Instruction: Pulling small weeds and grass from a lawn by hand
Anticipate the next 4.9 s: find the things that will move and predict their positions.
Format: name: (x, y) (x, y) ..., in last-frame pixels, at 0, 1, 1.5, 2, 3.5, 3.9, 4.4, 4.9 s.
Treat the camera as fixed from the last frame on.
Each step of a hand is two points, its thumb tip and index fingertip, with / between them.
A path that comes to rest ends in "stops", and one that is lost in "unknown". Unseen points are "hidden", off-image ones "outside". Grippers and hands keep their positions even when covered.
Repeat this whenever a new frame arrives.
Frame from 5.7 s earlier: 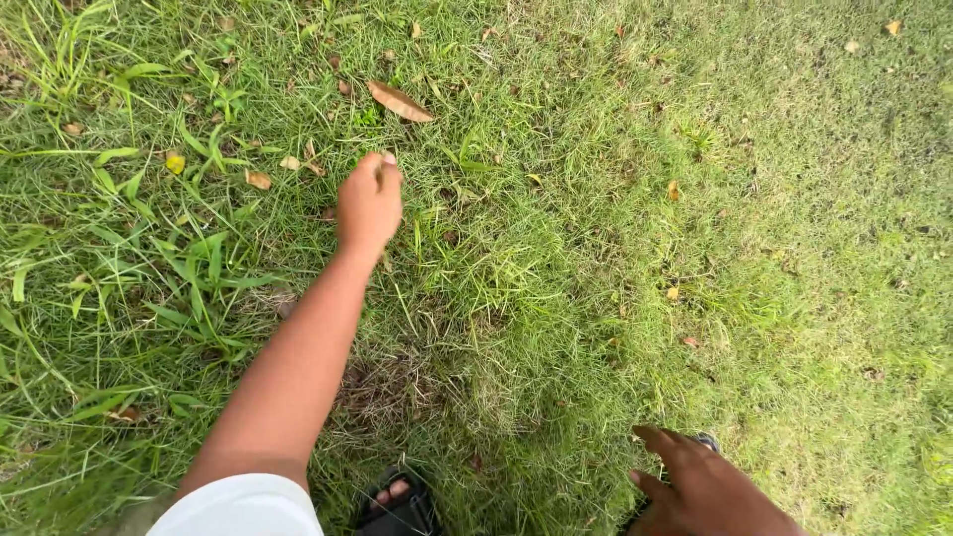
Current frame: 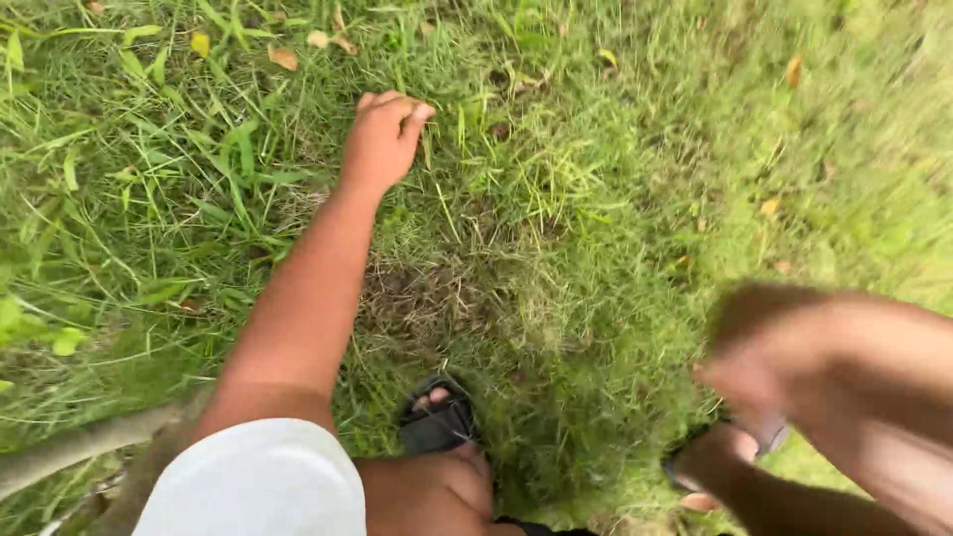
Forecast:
left hand: (423, 111)/(427, 114) (500, 188)/(521, 179) (513, 199)/(538, 188) (492, 169)/(516, 186) (411, 159)/(416, 156) (406, 153)/(414, 148) (403, 150)/(394, 137) (382, 168)/(386, 179)

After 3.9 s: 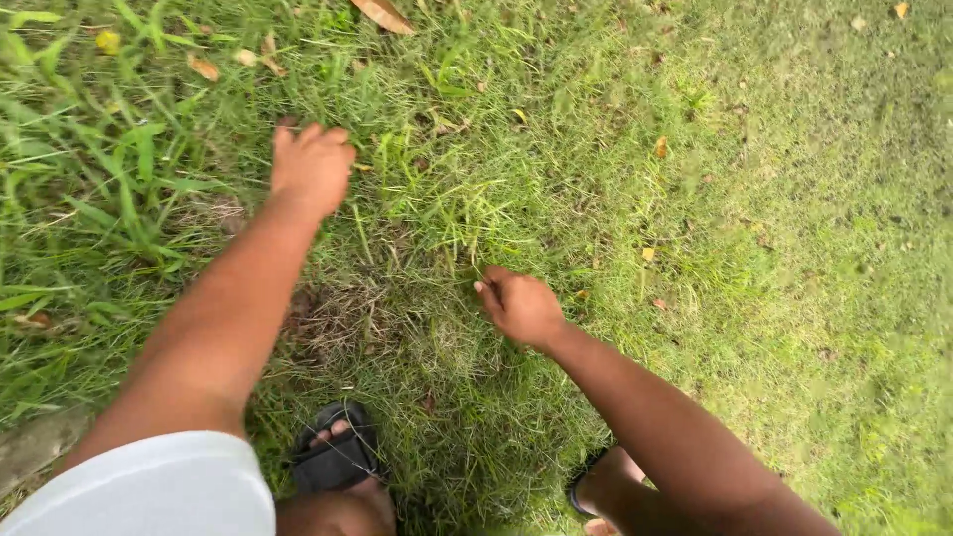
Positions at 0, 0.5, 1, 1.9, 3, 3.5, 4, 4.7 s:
bunch of green weeds: hidden (347, 158) (346, 164) outside (554, 55) (529, 92) (454, 121) outside
left hand: (340, 171)/(349, 169) (338, 169)/(330, 156) (314, 183)/(317, 195) outside (356, 198)/(365, 192) (370, 201)/(376, 206) (465, 141)/(451, 127) outside
right hand: (481, 294)/(488, 301) (495, 282)/(492, 298) (472, 279)/(481, 291) (468, 222)/(476, 242) (536, 113)/(542, 106) (537, 151)/(537, 137) (476, 166)/(492, 150) (428, 234)/(405, 236)

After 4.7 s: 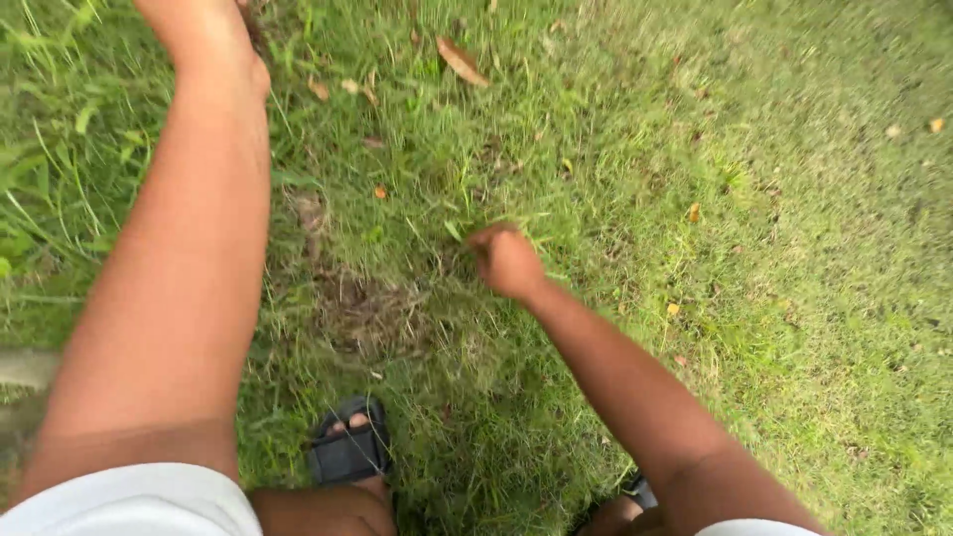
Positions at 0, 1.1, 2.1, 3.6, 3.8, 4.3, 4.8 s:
bunch of green weeds: (253, 27) outside outside (348, 486) (361, 494) (386, 409) (428, 259)
left hand: (243, 10)/(273, 11) outside outside (296, 473)/(348, 437) (366, 488)/(382, 451) (398, 415)/(403, 387) (438, 270)/(441, 250)
right hand: (484, 251)/(463, 249) (439, 242)/(432, 237) (480, 29)/(484, 35) (447, 179)/(440, 177) (457, 200)/(453, 182) (462, 196)/(461, 205) (463, 186)/(459, 182)

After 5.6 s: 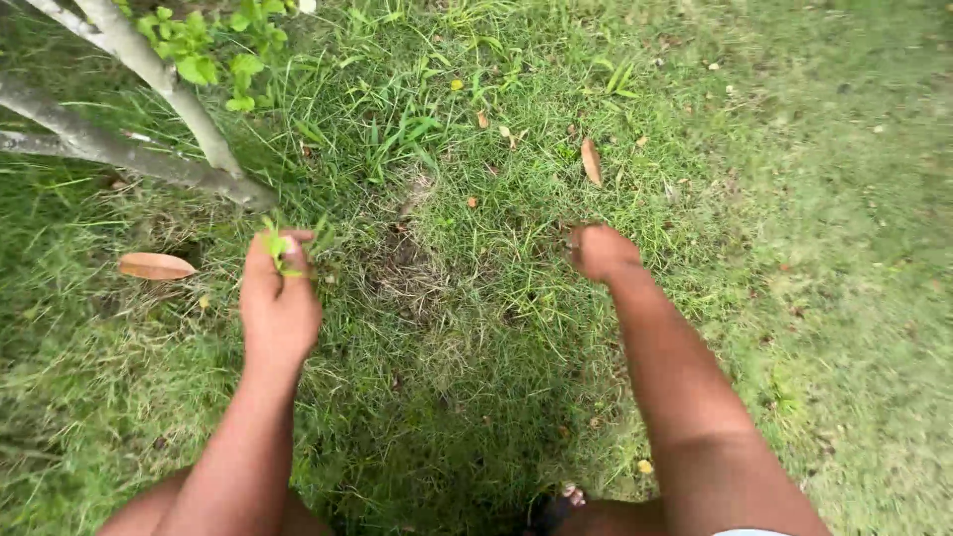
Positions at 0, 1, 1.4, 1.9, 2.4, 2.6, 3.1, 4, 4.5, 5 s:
bunch of green weeds: (286, 247) (156, 209) (141, 214) (225, 213) (262, 217) (254, 215) (237, 211) (254, 218) (261, 233) (255, 230)
left hand: (285, 251)/(314, 241) (165, 213)/(172, 201) (140, 208)/(148, 200) (243, 219)/(241, 212) (261, 225)/(279, 219) (246, 219)/(260, 207) (234, 215)/(250, 208) (253, 222)/(273, 221) (260, 239)/(282, 240) (252, 230)/(276, 228)
right hand: (571, 261)/(574, 253) (439, 232)/(441, 234) (499, 232)/(504, 233) (388, 216)/(381, 214) (302, 246)/(293, 238) (399, 283)/(390, 279) (431, 309)/(442, 303) (447, 290)/(445, 294) (508, 293)/(509, 287) (525, 296)/(533, 294)

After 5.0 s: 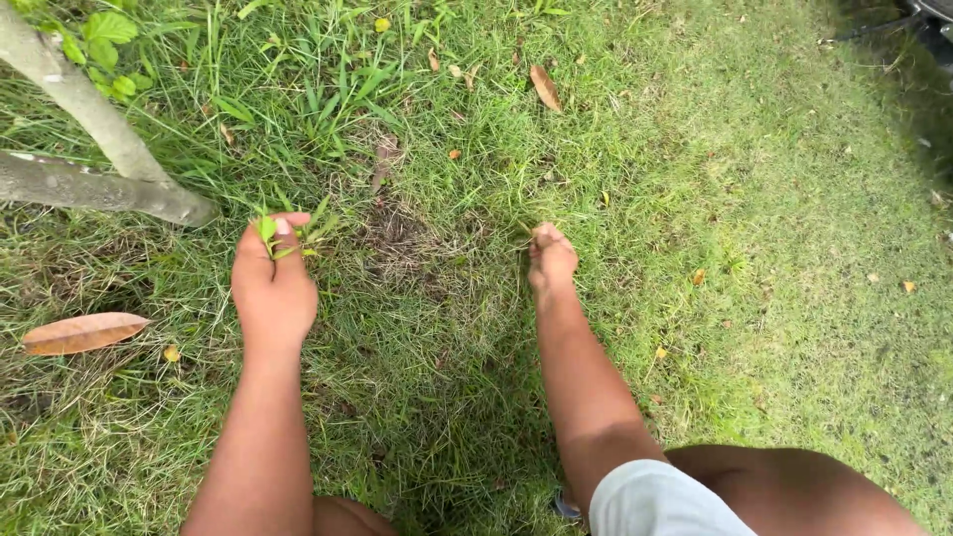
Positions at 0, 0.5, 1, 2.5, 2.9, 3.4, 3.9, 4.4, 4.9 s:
bunch of green weeds: (277, 235) (354, 238) (198, 251) (273, 228) (133, 259) (21, 295) (42, 283) (63, 282) (55, 292)
left hand: (274, 236)/(302, 225) (368, 234)/(367, 225) (208, 246)/(213, 232) (307, 251)/(323, 256) (170, 253)/(207, 249) (32, 275)/(105, 268) (57, 270)/(132, 267) (76, 270)/(146, 266) (71, 278)/(144, 278)
right hand: (538, 232)/(545, 228) (374, 262)/(367, 261) (546, 229)/(575, 221) (339, 291)/(321, 281) (357, 311)/(344, 307) (307, 415)/(304, 402) (303, 429)/(284, 423) (269, 422)/(259, 403) (285, 410)/(287, 409)

